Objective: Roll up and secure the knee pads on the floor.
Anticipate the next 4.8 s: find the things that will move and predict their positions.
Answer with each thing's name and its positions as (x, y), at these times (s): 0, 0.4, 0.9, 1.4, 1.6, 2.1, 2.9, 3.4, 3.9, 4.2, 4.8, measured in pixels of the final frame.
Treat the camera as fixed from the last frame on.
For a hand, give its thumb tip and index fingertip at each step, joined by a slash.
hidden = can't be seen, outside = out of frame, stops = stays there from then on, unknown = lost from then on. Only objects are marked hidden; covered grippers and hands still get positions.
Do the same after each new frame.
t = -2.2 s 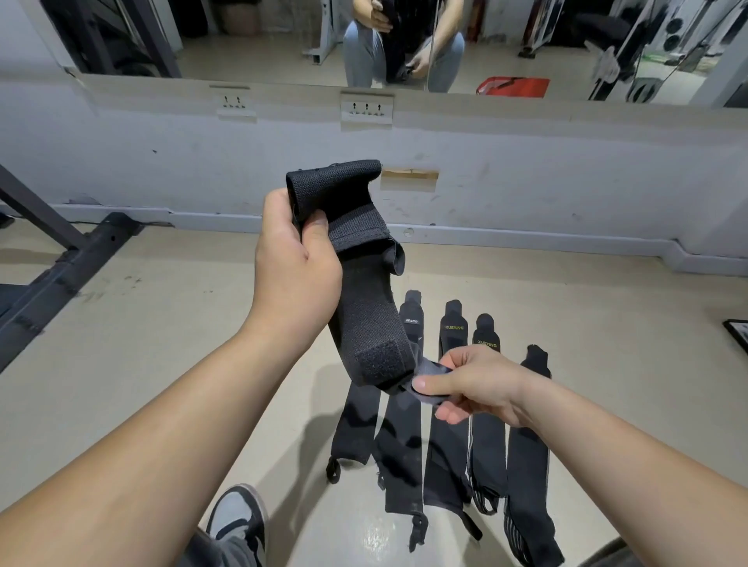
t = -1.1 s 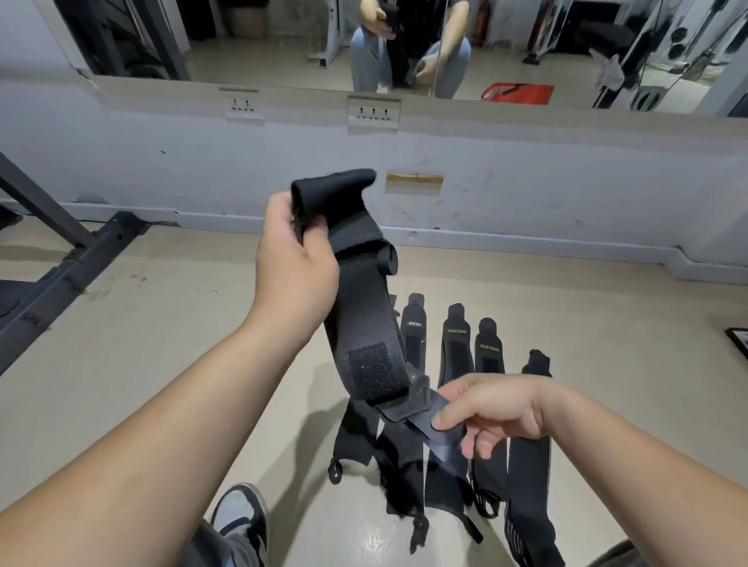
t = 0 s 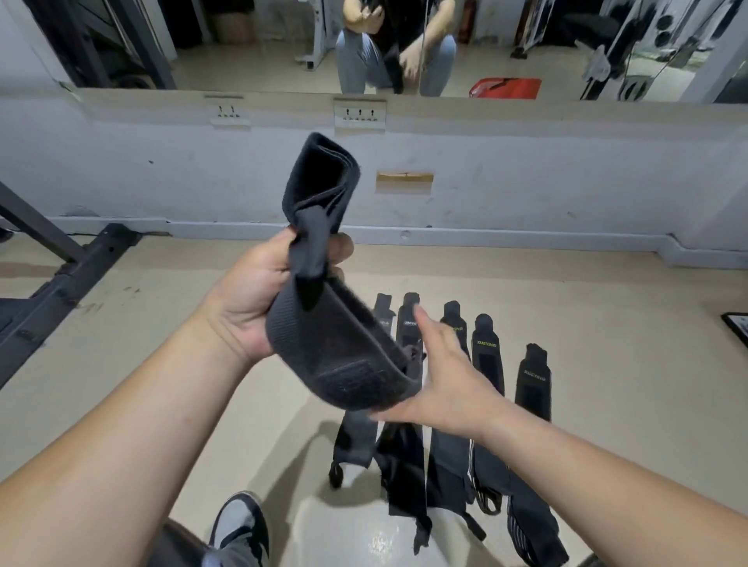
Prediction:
black knee wrap with yellow lettering: (327, 304) (296, 354) (383, 344) (419, 372) (425, 343) (434, 340) (400, 325) (406, 341) (412, 345) (415, 335) (423, 338)
right hand: (371, 414)/(406, 313) (444, 355)/(431, 331) (389, 359)/(373, 333) (413, 322)/(401, 330) (447, 314)/(426, 309) (466, 315)/(456, 314) (430, 346)/(397, 305) (427, 302)/(405, 294) (422, 289)/(402, 287) (432, 292)/(413, 273) (432, 296)/(422, 281)

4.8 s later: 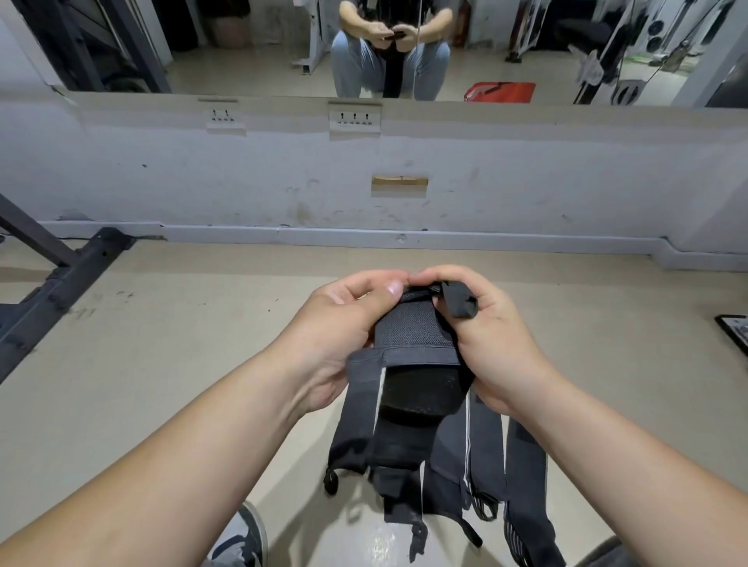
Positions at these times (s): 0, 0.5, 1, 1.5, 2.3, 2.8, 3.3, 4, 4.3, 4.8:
black knee wrap with yellow lettering: (416, 345) (417, 346) (422, 354) (408, 355) (426, 341) (431, 346) (428, 368) (428, 358) (416, 366) (425, 354)
left hand: (396, 284)/(411, 285) (394, 296)/(409, 280) (401, 302)/(410, 280) (401, 288)/(411, 290) (409, 301)/(389, 291) (416, 311)/(417, 305) (428, 335)/(411, 297) (409, 326)/(416, 282) (397, 335)/(415, 309) (405, 288)/(425, 295)
right hand: (426, 303)/(415, 287) (441, 294)/(410, 268) (430, 319)/(413, 296) (435, 309)/(400, 286) (438, 291)/(433, 286) (430, 291)/(424, 285) (424, 315)/(409, 300) (424, 308)/(413, 289) (413, 317)/(408, 297) (426, 323)/(411, 300)

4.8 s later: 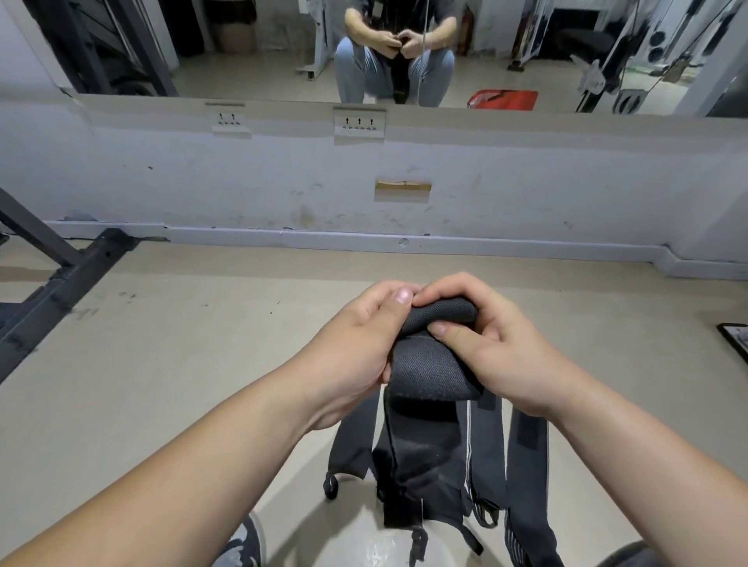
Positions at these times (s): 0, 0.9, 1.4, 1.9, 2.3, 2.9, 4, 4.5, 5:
black knee wrap with yellow lettering: (430, 357) (432, 337) (417, 339) (422, 352) (435, 346) (418, 327) (411, 332) (397, 303) (382, 300)
left hand: (410, 290)/(430, 298) (405, 278)/(411, 289) (405, 319)/(424, 282) (417, 290)/(423, 311) (420, 328)/(428, 288) (416, 307)/(408, 287) (422, 363)/(437, 338) (407, 305)/(411, 295) (412, 300)/(414, 296)
right hand: (431, 325)/(417, 302) (422, 323)/(416, 298) (430, 316)/(394, 303) (422, 341)/(417, 298) (435, 292)/(397, 303) (418, 340)/(409, 313) (421, 363)/(425, 297) (445, 309)/(447, 316) (407, 322)/(401, 308)

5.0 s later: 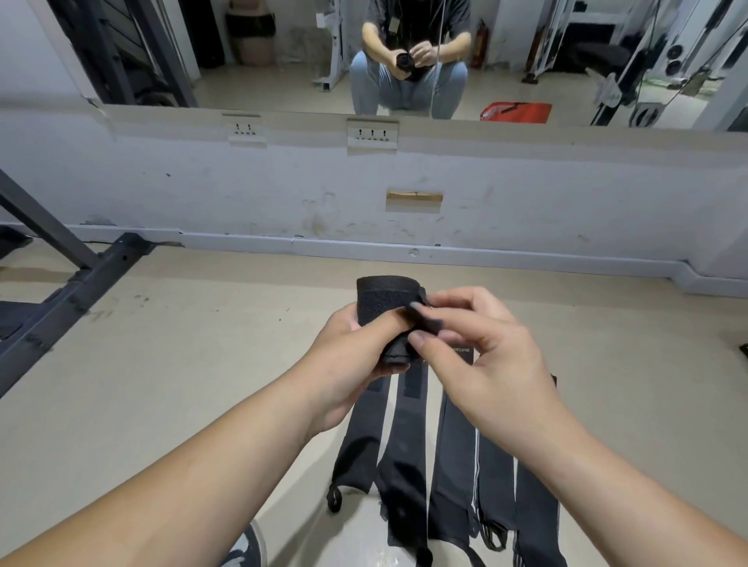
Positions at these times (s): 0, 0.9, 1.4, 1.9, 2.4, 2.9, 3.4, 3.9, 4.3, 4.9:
black knee wrap with yellow lettering: (390, 313) (398, 321) (401, 325) (402, 310) (399, 310) (421, 319) (414, 326) (405, 342) (392, 331) (297, 417)
left hand: (421, 315)/(423, 310) (419, 317)/(434, 312) (417, 310)/(424, 313) (393, 269)/(437, 289) (384, 275)/(417, 285) (405, 281)/(443, 298) (390, 289)/(416, 312) (395, 317)/(400, 334) (423, 331)/(396, 325) (298, 436)/(295, 416)
right hand: (415, 336)/(409, 323) (431, 320)/(429, 321) (448, 300)/(436, 310) (411, 334)/(407, 301) (457, 295)/(445, 271) (461, 298)/(420, 302) (436, 311)/(409, 318) (431, 326)/(409, 336) (412, 315)/(406, 335) (362, 381)/(360, 386)

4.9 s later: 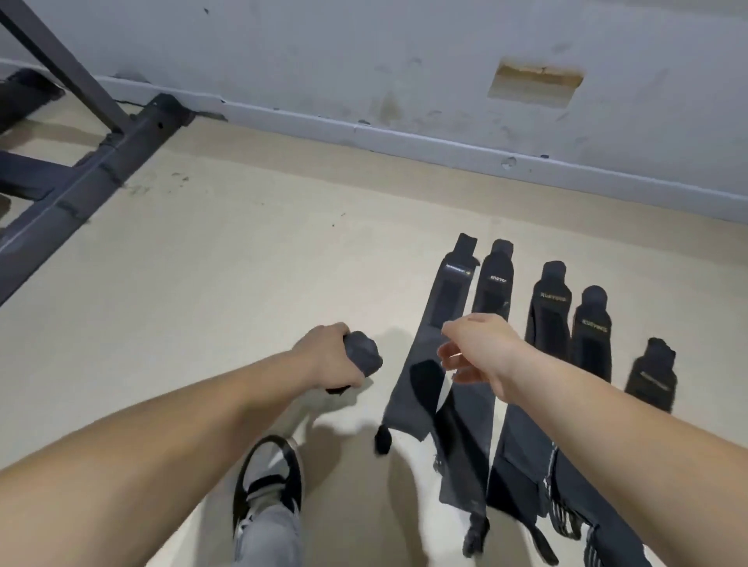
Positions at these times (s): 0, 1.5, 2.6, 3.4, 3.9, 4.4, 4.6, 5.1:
black knee wrap with yellow lettering: (358, 357) (331, 350) stops
black knee wrap with white lettering and yellow diamond logo: (430, 345) (428, 348) (477, 357) (697, 318) (696, 456) (604, 266) (552, 313) (639, 386)
left hand: (358, 381)/(353, 353) (402, 373)/(389, 371) (485, 350)/(464, 330) (705, 110)/(661, 236) outside (602, 20)/(615, 42) (512, 12)/(530, 17) (599, 197)/(606, 253)
right hand: (450, 328)/(444, 333) (433, 387)/(425, 390) (483, 297)/(468, 321) outside/(705, 214) (744, 343)/(637, 256) (606, 321)/(527, 287) (527, 372)/(493, 339) (634, 276)/(585, 264)

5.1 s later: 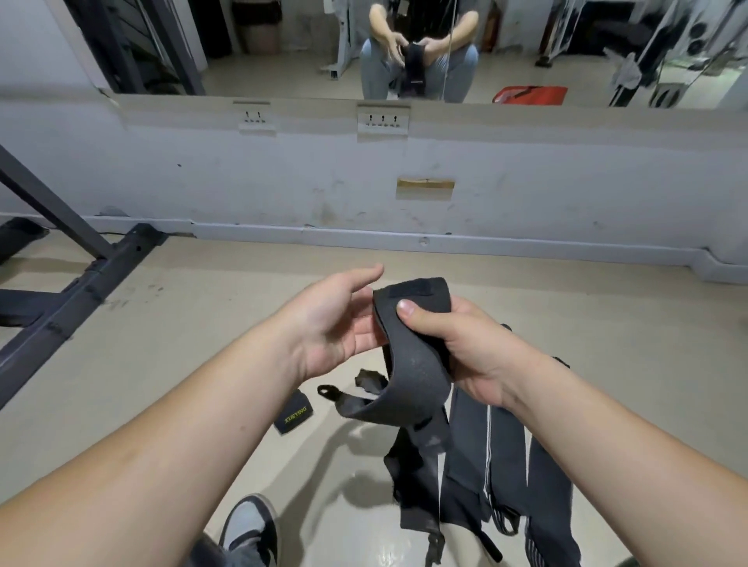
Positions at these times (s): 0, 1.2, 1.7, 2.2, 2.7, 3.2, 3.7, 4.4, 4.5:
black knee wrap with white lettering and yellow diamond logo: (415, 357) (420, 349) (385, 324) (421, 347) (409, 325) (431, 321) (438, 320) (448, 354) (452, 361)
left hand: (385, 275)/(400, 299) (409, 285)/(408, 266) (347, 249)/(335, 214) (408, 299)/(418, 301) (384, 281)/(382, 255) (378, 287)/(403, 259) (402, 288)/(444, 257) (414, 261)/(429, 259) (409, 262)/(428, 251)
right hand: (397, 307)/(384, 305) (396, 318)/(387, 315) (387, 369)/(376, 373) (403, 326)/(390, 320) (402, 318)/(390, 331) (430, 280)/(418, 289) (467, 246)/(442, 278) (436, 273)/(428, 271) (441, 277)/(433, 271)

